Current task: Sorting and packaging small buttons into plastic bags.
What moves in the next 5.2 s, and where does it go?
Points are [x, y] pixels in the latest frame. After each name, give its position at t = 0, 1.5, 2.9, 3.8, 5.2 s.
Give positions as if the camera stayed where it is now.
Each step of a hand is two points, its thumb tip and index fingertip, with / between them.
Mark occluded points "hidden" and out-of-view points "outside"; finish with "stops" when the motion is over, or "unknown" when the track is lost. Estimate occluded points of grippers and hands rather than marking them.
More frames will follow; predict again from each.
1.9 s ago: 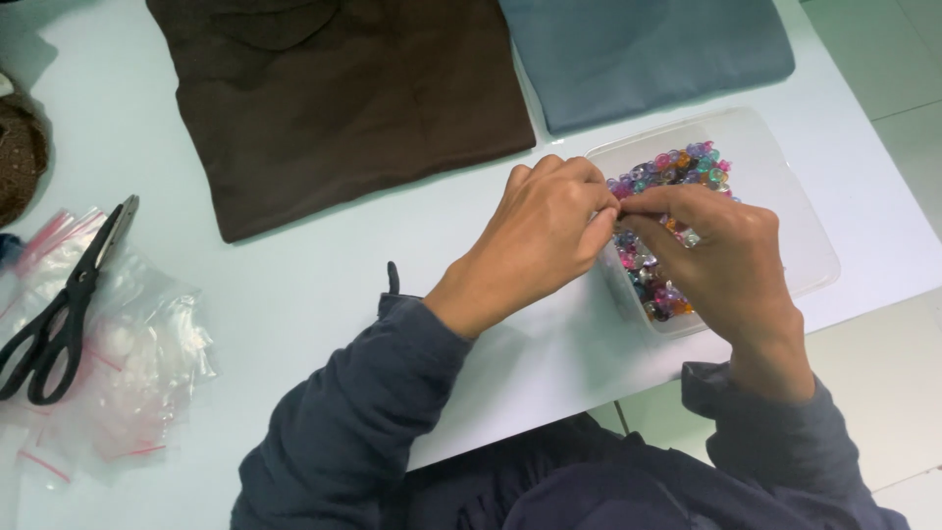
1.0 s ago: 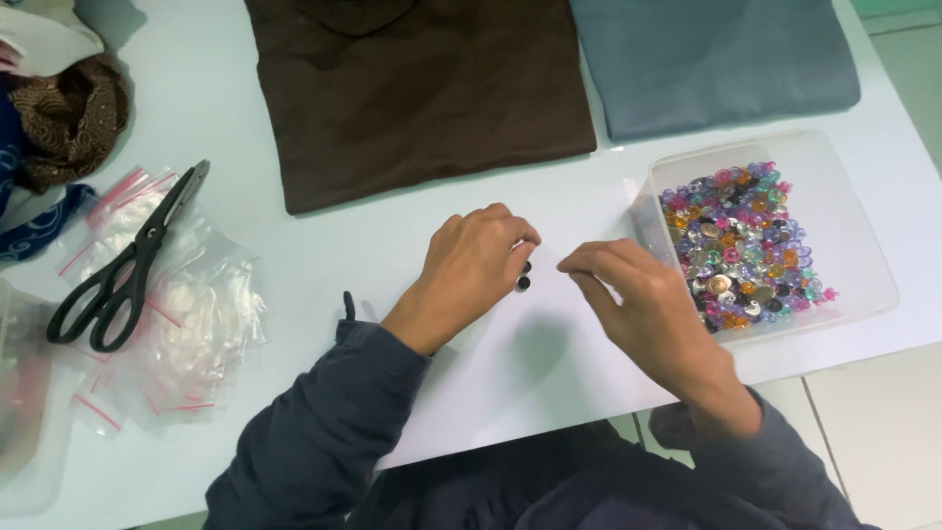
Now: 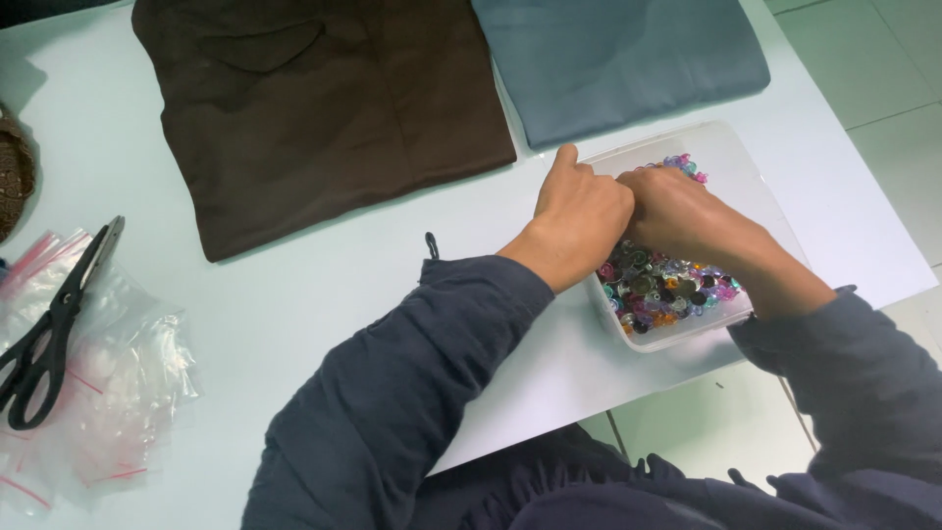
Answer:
left hand: [593, 224]/[594, 229] [469, 284]/[481, 277] [639, 274]/[614, 261] [457, 283]/[459, 276] [509, 288]/[532, 281]
right hand: [626, 225]/[623, 221] [521, 311]/[515, 297] [647, 272]/[641, 254] [489, 290]/[472, 275] [534, 299]/[537, 292]

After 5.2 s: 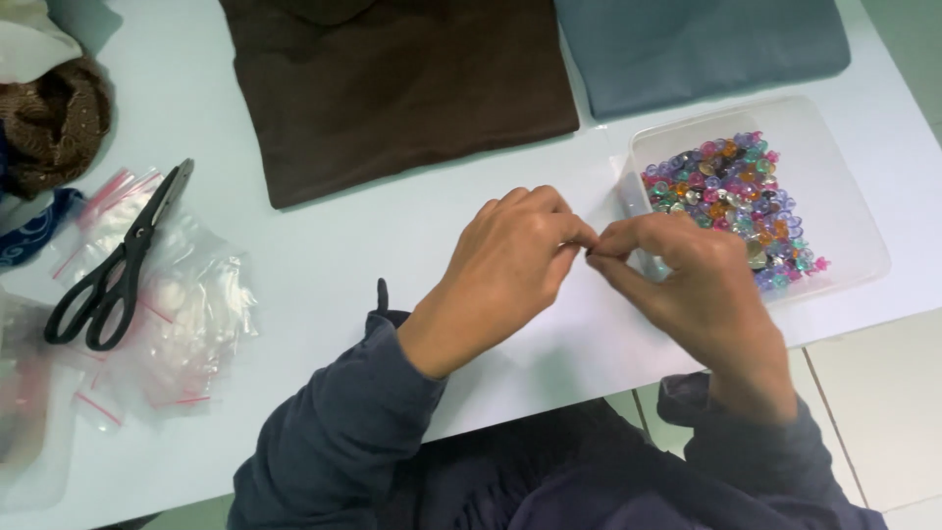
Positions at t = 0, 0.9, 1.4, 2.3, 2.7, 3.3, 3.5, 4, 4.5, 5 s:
left hand: [572, 248]/[595, 243] [563, 223]/[572, 221] [715, 242]/[732, 233] [695, 230]/[695, 246] [711, 209]/[703, 222] [516, 260]/[517, 252] [509, 263]/[513, 254] [678, 221]/[685, 211] [659, 210]/[672, 198] [660, 202]/[669, 194]
right hand: [597, 261]/[602, 253] [664, 247]/[662, 238] [780, 235]/[750, 225] [762, 250]/[732, 239] [751, 219]/[746, 207] [543, 258]/[536, 249] [542, 263]/[530, 248] [719, 219]/[715, 208] [750, 221]/[755, 213] [725, 211]/[695, 193]

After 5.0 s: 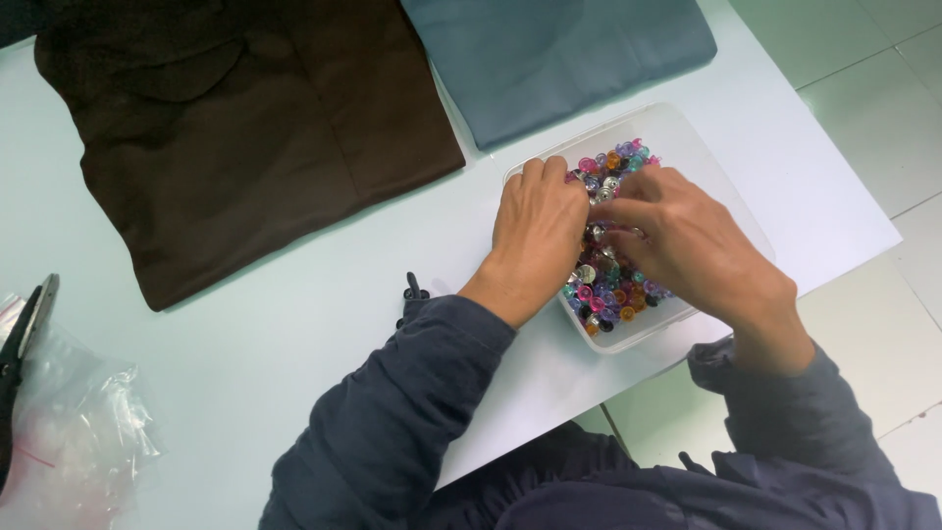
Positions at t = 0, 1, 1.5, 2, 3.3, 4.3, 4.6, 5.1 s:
small black button: hidden hidden [455, 302] [432, 296] [408, 289] stops
left hand: [564, 226]/[569, 217] [553, 220]/[571, 215] [442, 311]/[448, 297] [407, 319]/[408, 302] [609, 247]/[612, 250] [430, 316]/[446, 303] [581, 289]/[582, 295] [571, 232]/[584, 249]
right hand: [617, 233]/[585, 221] [600, 233]/[594, 222] [460, 306]/[456, 294] [441, 304]/[433, 297] [644, 261]/[636, 246] [480, 316]/[477, 303] [606, 308]/[616, 284] [650, 247]/[637, 226]

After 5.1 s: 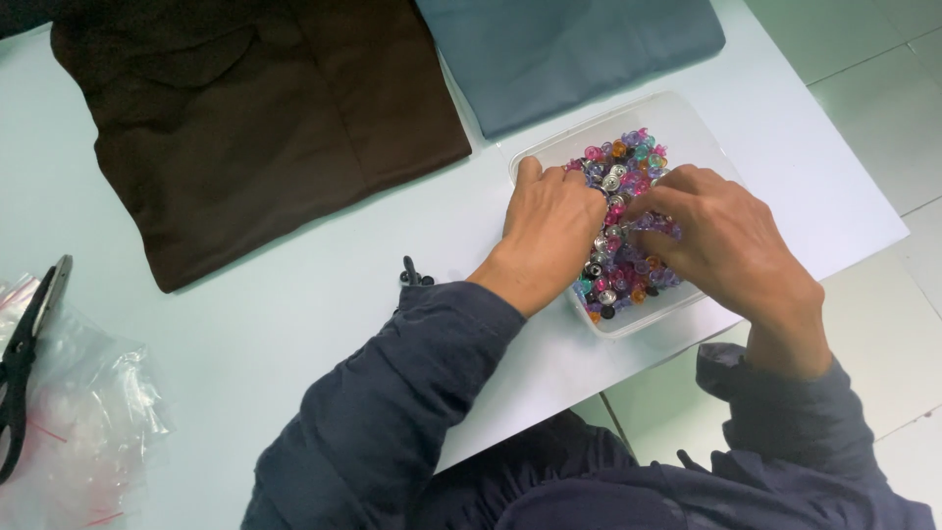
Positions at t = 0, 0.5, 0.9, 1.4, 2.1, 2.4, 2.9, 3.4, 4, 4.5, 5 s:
small black button: hidden hidden hidden [455, 300] [437, 275] [431, 267] [431, 267] [431, 267] [431, 267] hidden hidden
left hand: [566, 223]/[579, 240] [588, 255]/[586, 258] [576, 243]/[587, 252] [429, 292]/[454, 288] [468, 272]/[494, 264] [607, 285]/[610, 279] [586, 256]/[590, 242] [580, 237]/[587, 248] [418, 337]/[396, 256] [429, 320]/[413, 269] [421, 316]/[416, 285]
right hand: [642, 237]/[631, 216] [608, 264]/[614, 261] [597, 257]/[602, 251] [457, 303]/[461, 294] [544, 272]/[536, 251] [633, 286]/[659, 290] [615, 267]/[611, 261] [602, 252]/[609, 240] [441, 296]/[432, 286] [447, 311]/[430, 263] [450, 304]/[438, 279]

